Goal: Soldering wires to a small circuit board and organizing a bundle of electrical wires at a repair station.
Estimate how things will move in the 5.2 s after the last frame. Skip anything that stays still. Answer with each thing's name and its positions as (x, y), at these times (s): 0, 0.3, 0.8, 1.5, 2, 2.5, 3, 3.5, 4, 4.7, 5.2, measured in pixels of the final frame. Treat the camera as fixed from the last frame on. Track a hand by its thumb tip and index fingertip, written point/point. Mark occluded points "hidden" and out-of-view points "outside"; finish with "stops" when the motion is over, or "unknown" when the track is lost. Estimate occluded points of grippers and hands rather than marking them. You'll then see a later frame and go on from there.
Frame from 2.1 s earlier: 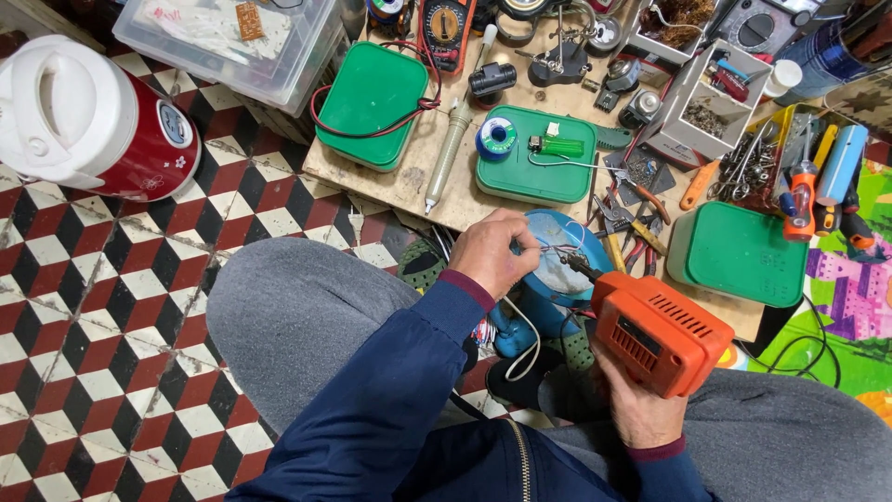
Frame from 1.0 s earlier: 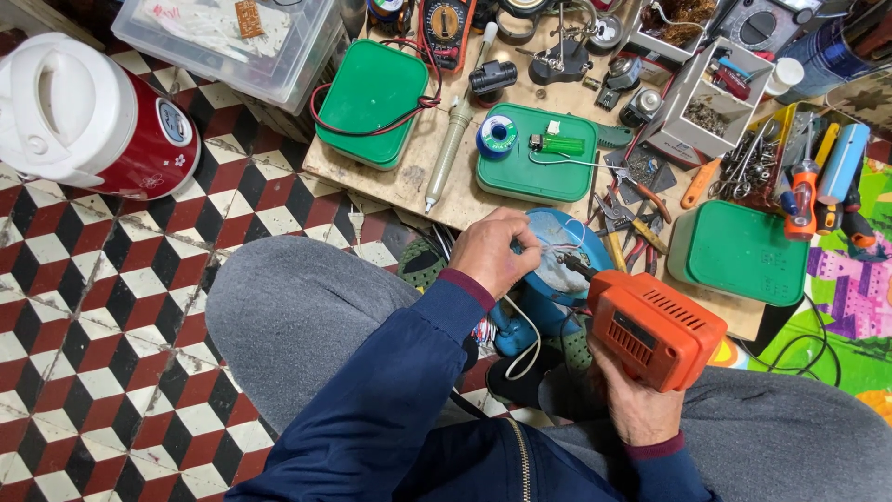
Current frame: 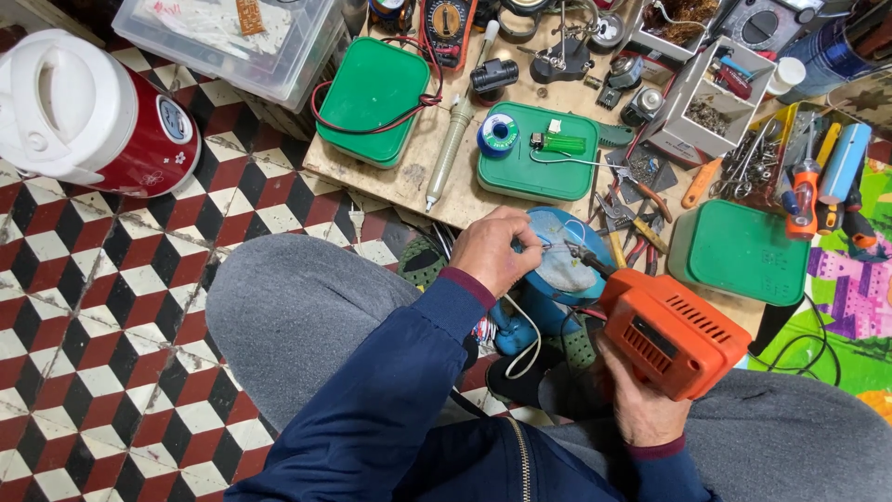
right hand: (591, 344)/(639, 309) (599, 341)/(647, 307) (598, 348)/(650, 309) (597, 348)/(654, 307) (596, 350)/(658, 305) (600, 349)/(626, 331) (597, 349)/(639, 317) (595, 351)/(656, 306) (601, 350)/(628, 331) (601, 350)/(628, 330) (609, 345)/(630, 328)

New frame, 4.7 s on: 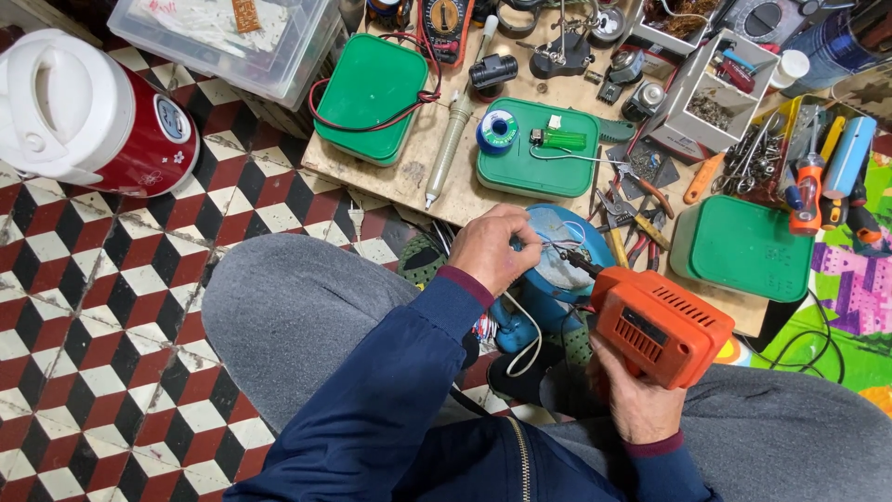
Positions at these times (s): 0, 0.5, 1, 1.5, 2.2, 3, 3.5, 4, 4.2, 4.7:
orange soldering gun: (659, 325) (677, 329) (806, 231) (728, 118) stops
thin white lamp wire: (551, 244) (550, 245) (538, 249) (518, 255) (501, 254) (504, 243) (514, 240) (515, 232) (542, 225) (556, 233)
left hand: (535, 248)/(534, 250) (530, 251)/(525, 253) (537, 248)/(532, 246) (534, 248)/(530, 246) (538, 251)/(538, 244) (539, 240)/(536, 238) (520, 222)/(528, 209) (528, 210)/(527, 200) (583, 233)/(593, 213) (608, 239)/(600, 238)
right hand: (600, 347)/(628, 327) (609, 342)/(630, 325) (754, 234)/(740, 232) (716, 104)/(699, 134) (739, 167)/(726, 169) (598, 250)/(591, 246) (630, 251)/(617, 237) (626, 238)/(614, 229) (625, 227)/(618, 206) (627, 212)/(626, 196)

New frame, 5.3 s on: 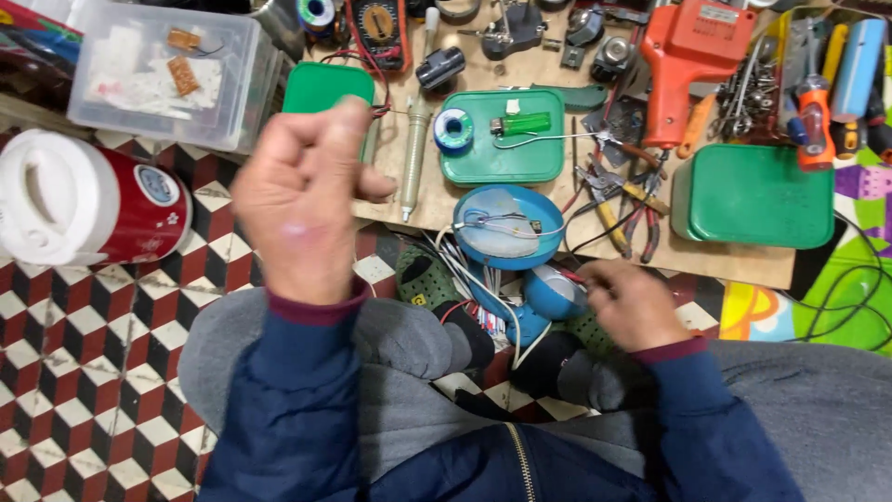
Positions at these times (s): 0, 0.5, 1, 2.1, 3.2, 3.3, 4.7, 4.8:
blue desk lamp: (509, 227) (509, 227) (431, 210) (511, 203) (501, 215) stops
bundle of colored wire sleeves: (491, 315) (491, 315) hidden (344, 284) (221, 254) (286, 182) outside outside
left hand: (352, 120)/(352, 124) (335, 266)/(349, 263) (449, 254)/(444, 258) (356, 274)/(348, 291) (263, 148)/(295, 163) (306, 87)/(339, 115) (514, 70)/(493, 39) (508, 65)/(489, 27)
right hand: (597, 292)/(585, 272) (499, 317)/(505, 297) (438, 263)/(470, 273) (473, 256)/(490, 260) (355, 228)/(352, 199) (388, 172)/(387, 138) outside outside

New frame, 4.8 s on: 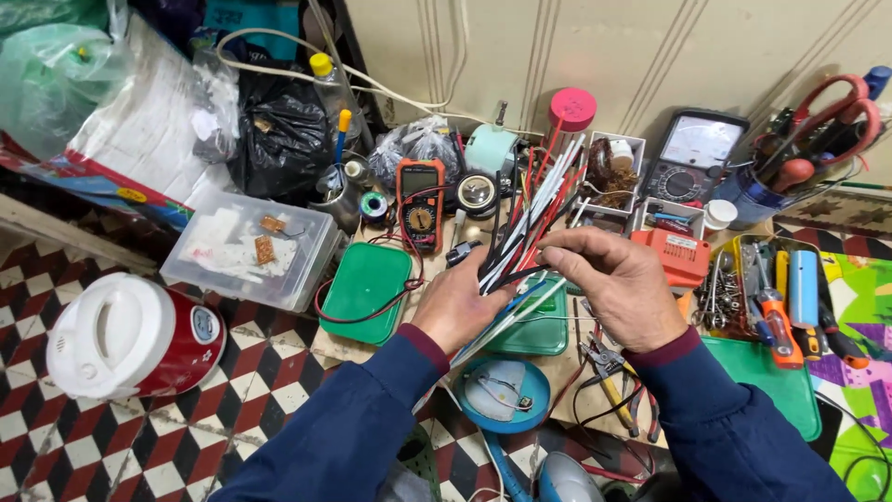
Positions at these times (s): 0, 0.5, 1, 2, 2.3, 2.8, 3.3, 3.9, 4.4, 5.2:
bundle of colored wire sleeves: (510, 259) (500, 249) (486, 246) (468, 251) (467, 254) (487, 252) (489, 255) (474, 250) (470, 245) (460, 253)
left hand: (518, 293)/(503, 260) (494, 288)/(481, 245) (466, 288)/(462, 245) (487, 283)/(491, 277) (482, 282)/(487, 277) (473, 271)/(474, 266) (471, 273)/(471, 268) (465, 272)/(467, 266) (456, 273)/(461, 268) (455, 274)/(458, 278)
right hand: (550, 257)/(543, 241) (542, 274)/(535, 263) (523, 283)/(523, 280) (553, 241)/(548, 230) (619, 242)/(625, 225) (741, 305)/(738, 297) (695, 322)/(694, 305) (600, 334)/(610, 325) (604, 323)/(625, 308) (682, 238)/(689, 242)

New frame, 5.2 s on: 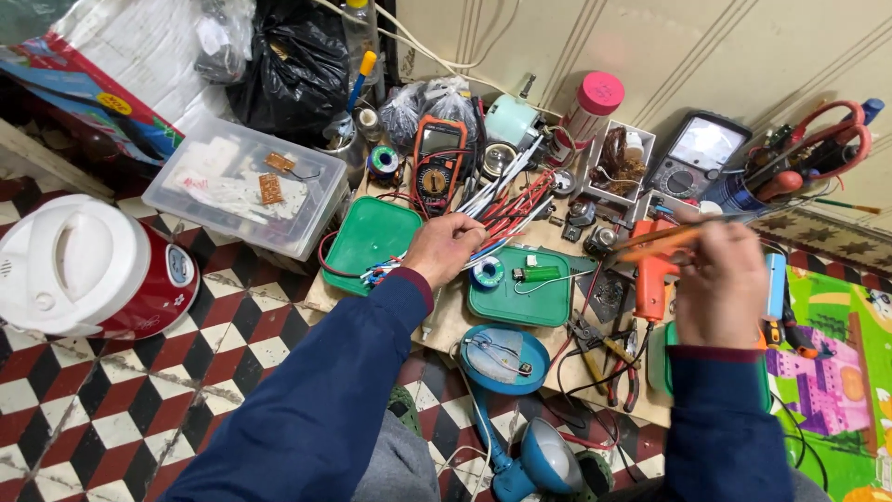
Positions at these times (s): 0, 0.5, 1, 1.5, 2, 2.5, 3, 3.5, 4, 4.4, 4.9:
orange-handled cutting pliers: (655, 243) (579, 297) (598, 281) (518, 272) (506, 260) (507, 253) (500, 259) stops
left hand: (481, 236)/(481, 242) (478, 239)/(481, 243) (479, 247)/(481, 245) (476, 243)/(479, 241) (480, 246)/(483, 245) (482, 245)/(483, 241) (475, 247)/(480, 244) (476, 249)/(480, 243) (498, 245)/(493, 235) (493, 236)/(488, 235) (489, 234)/(480, 240)
right hand: (714, 229)/(720, 234) (607, 268)/(574, 258) (616, 253)/(588, 256) (512, 288)/(511, 272) (509, 276)/(503, 251) (510, 264)/(511, 249) (492, 271)/(507, 270) (489, 268)/(505, 270) (493, 273)/(511, 279) (490, 272)/(510, 279) (485, 269)/(507, 287)

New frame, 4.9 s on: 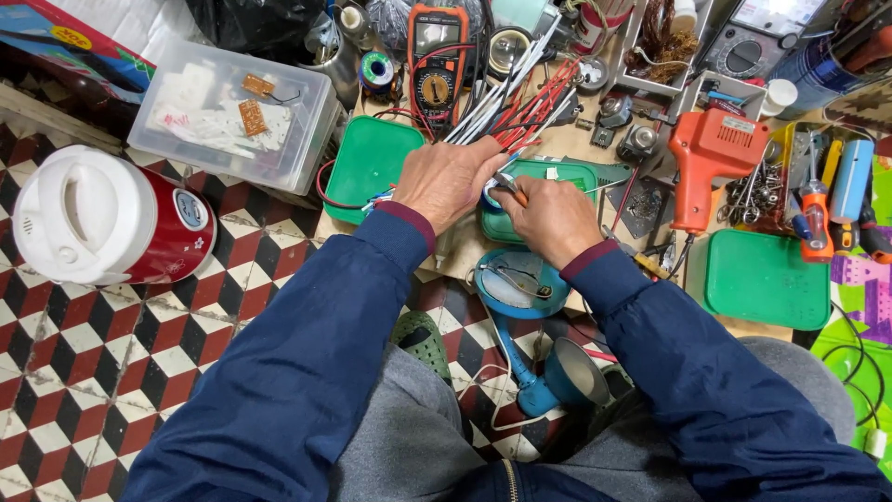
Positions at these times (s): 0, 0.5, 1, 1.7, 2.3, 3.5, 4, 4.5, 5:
bundle of colored wire sleeves: (488, 128) (483, 160) stops
orange-handled cutting pliers: (513, 190) (537, 188) (773, 234) (756, 282) stops
thin white lamp wire: (514, 275) hidden hidden (520, 275) (530, 265) (575, 274) (568, 277) (551, 275) (553, 275)
left hand: (499, 156)/(490, 164) (486, 132)/(472, 137) (490, 147)/(484, 128) (484, 195)/(483, 185) (520, 271)/(519, 260) (544, 292)/(536, 297) (536, 283)/(531, 286) (538, 279)/(538, 273) (534, 284)/(535, 277)
right hand: (499, 198)/(526, 215) (532, 199)/(547, 206) (759, 234)/(770, 254) (554, 286)/(552, 278) (539, 273)/(539, 266) (601, 267)/(600, 266) (594, 269)/(593, 263) (578, 270)/(574, 259) (585, 267)/(581, 256)

